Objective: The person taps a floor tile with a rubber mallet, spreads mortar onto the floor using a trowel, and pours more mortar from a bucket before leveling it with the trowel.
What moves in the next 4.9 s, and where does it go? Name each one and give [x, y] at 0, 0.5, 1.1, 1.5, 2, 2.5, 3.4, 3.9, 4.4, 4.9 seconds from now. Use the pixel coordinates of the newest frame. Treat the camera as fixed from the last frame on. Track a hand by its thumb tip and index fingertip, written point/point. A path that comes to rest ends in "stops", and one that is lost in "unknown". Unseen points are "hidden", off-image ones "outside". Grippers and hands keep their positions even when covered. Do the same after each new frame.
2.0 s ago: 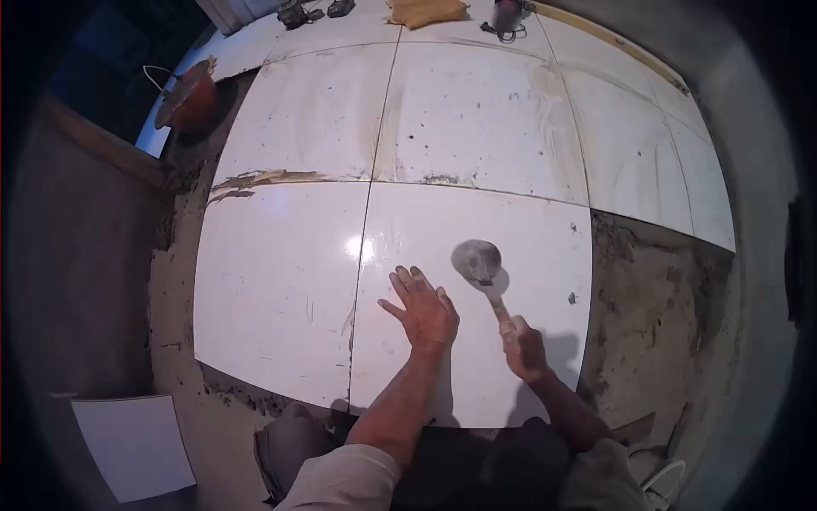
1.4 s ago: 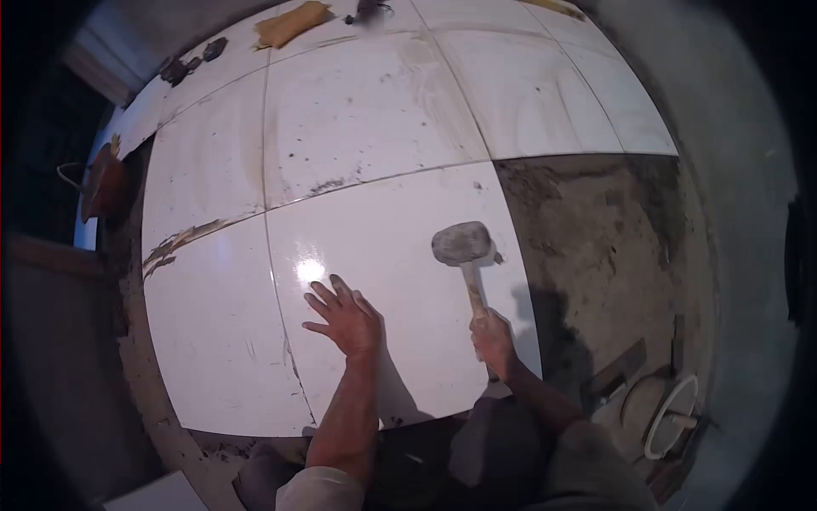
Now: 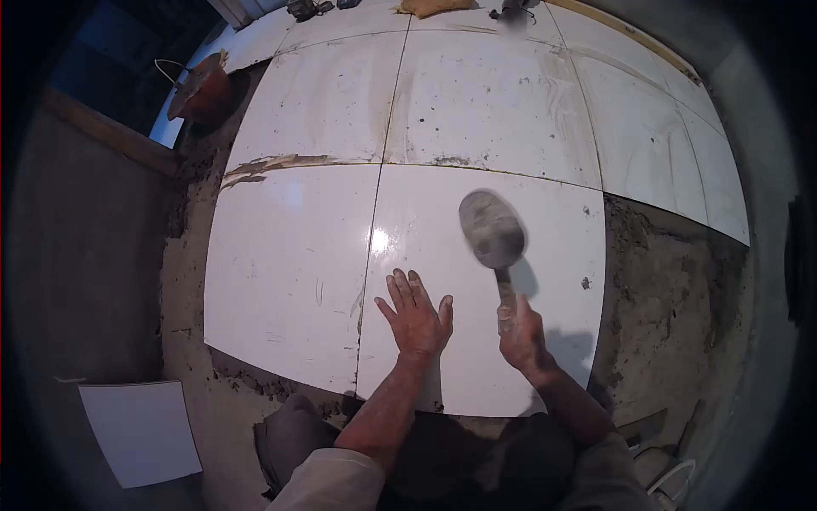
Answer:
rubber mallet with wooden handle: [499, 255] [512, 293] [476, 286] [539, 301] [546, 280] [483, 259] [466, 272] [548, 274] [606, 300] [579, 280]
right hand: [496, 309]/[504, 309] [521, 342]/[534, 341] [490, 334]/[502, 337] [536, 358]/[537, 364] [540, 344]/[540, 351] [492, 315]/[502, 313] [483, 329]/[494, 329] [535, 320]/[526, 337] [590, 345]/[569, 354] [568, 331]/[545, 345]

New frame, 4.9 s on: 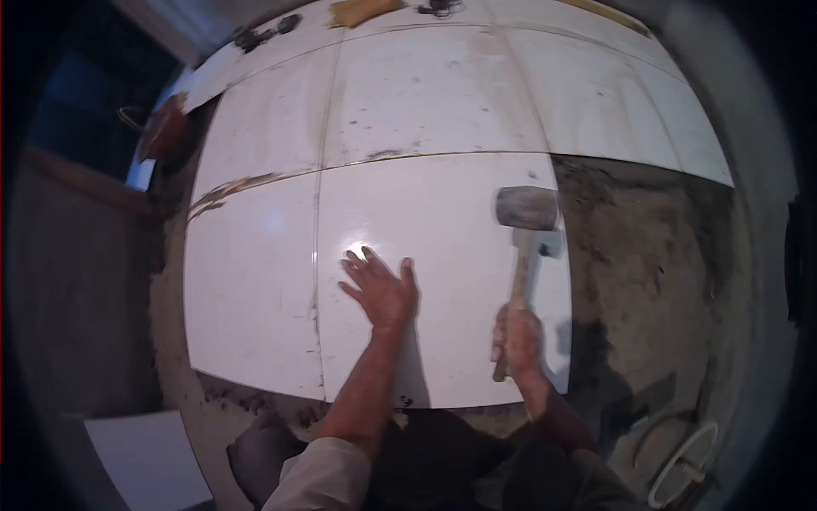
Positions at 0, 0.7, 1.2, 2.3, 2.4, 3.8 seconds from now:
rubber mallet with wooden handle: [523, 243] [469, 249] [447, 298] [456, 293] stops
left hand: [405, 263]/[361, 252] [401, 258]/[355, 250] [386, 261]/[350, 248] [341, 183]/[322, 168] [341, 183]/[322, 168] [331, 270]/[306, 245]
right hand: [521, 299]/[500, 320] [475, 306]/[470, 327] [465, 350]/[480, 352] [467, 346]/[480, 348] [466, 345]/[480, 348] [459, 344]/[474, 348]

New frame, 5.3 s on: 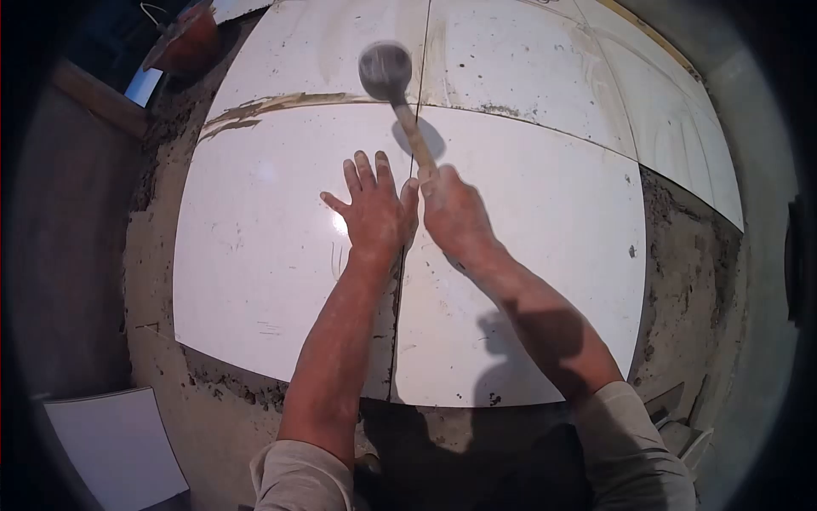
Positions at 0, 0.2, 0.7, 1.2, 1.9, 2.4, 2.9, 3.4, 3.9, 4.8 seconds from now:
rubber mallet with wooden handle: [400, 106] [394, 123] [388, 107] [388, 123] [398, 105] [397, 122] [458, 174] [412, 142] [416, 106] [520, 226]
right hand: [424, 178]/[438, 191] [420, 184]/[437, 195] [416, 171]/[433, 182] [415, 187]/[434, 199] [425, 174]/[440, 189] [434, 187]/[449, 203] [490, 231]/[496, 246] [442, 177]/[454, 192] [443, 177]/[446, 194] [543, 293]/[542, 311]

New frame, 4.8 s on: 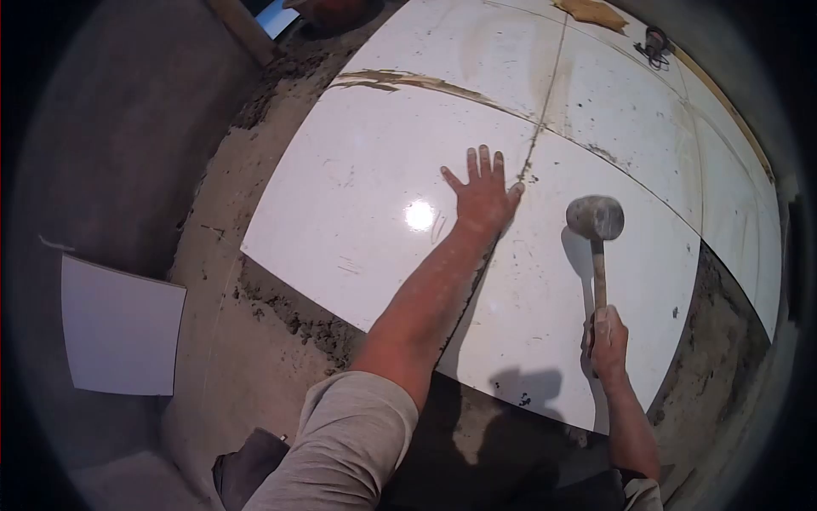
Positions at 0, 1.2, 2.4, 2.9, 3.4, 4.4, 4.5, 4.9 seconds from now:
rubber mallet with wooden handle: [597, 249] [593, 275] [434, 114] [448, 125] [555, 218] [600, 202] [612, 221] [592, 323]
left hand: [519, 187]/[495, 155] [480, 192]/[463, 164] [479, 206]/[471, 175] [480, 216]/[471, 182] [491, 203]/[472, 172] [529, 204]/[530, 175] stops
right hand: [601, 311]/[594, 328] [595, 329]/[597, 340] [453, 167]/[469, 159] [470, 188]/[489, 191] [576, 288]/[585, 293] [603, 268]/[600, 284] [613, 286]/[606, 302] [597, 376]/[591, 390]

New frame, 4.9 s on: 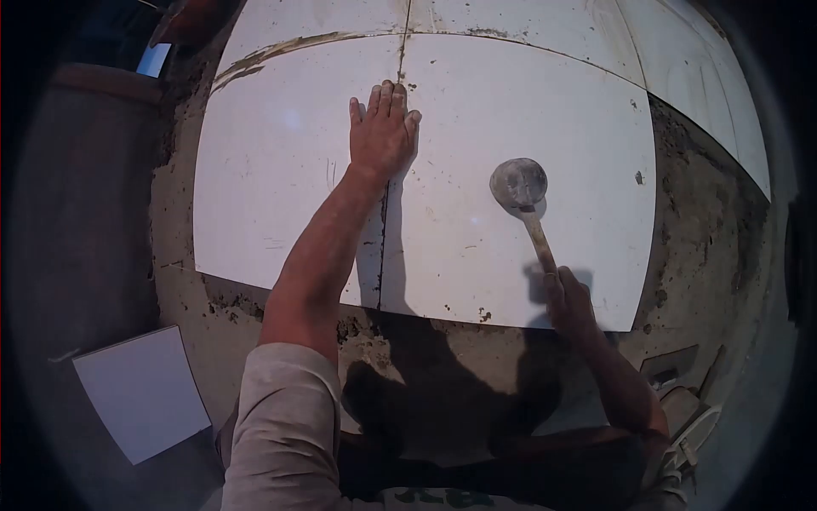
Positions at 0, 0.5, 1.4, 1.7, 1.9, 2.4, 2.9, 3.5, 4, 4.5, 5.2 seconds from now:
rubber mallet with wooden handle: [529, 213] [523, 161] [505, 202] [491, 208] [499, 191] [552, 199] [549, 157] [466, 96] [447, 101] [497, 155] [551, 259]
left hand: [412, 114]/[398, 87] [407, 141]/[393, 113] [404, 243]/[382, 216] [404, 244]/[385, 217] [405, 243]/[385, 216] [461, 233]/[434, 198] [525, 169]/[505, 137] [515, 164]/[478, 137] [515, 173]/[476, 138] [506, 168]/[473, 140] [428, 256]/[399, 234]
right hand: [553, 273]/[555, 288] [545, 261]/[551, 271] [563, 309]/[564, 301] [541, 281]/[553, 277] [551, 287]/[560, 285] [592, 289]/[594, 290] [591, 227]/[597, 229] [547, 157]/[561, 162] [524, 157]/[538, 158] [563, 223]/[569, 223] [569, 336]/[572, 335]

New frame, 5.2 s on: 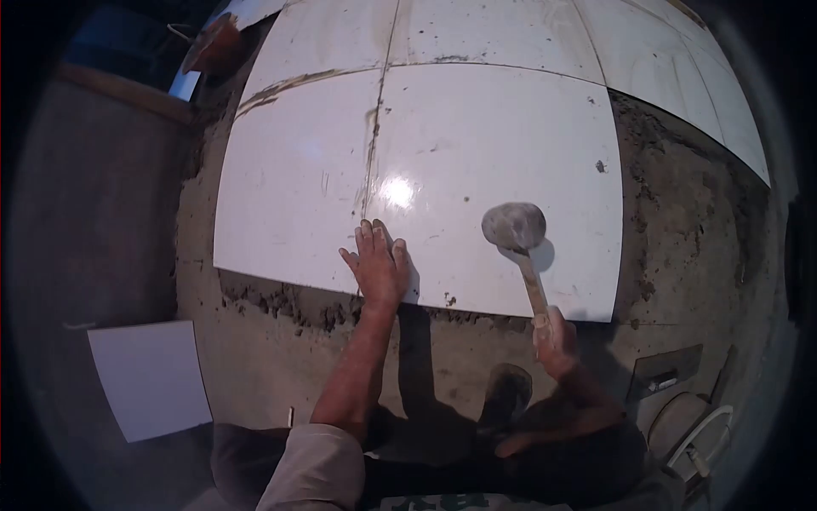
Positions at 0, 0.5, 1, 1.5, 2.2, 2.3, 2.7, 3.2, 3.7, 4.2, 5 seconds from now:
rubber mallet with wooden handle: [523, 255] [451, 241] [439, 262] [409, 268] [453, 303] [456, 335] [447, 372] stops
left hand: [397, 245]/[374, 227] [370, 272]/[371, 237] unknown
right hand: [534, 320]/[540, 321] [484, 313]/[495, 303] [476, 338]/[488, 326] [456, 337]/[472, 325] [482, 365]/[496, 357] [485, 389]/[498, 381] [489, 377]/[506, 378] [626, 322]/[615, 324] [608, 344]/[595, 351] [606, 327]/[594, 331] [616, 347]/[608, 349]

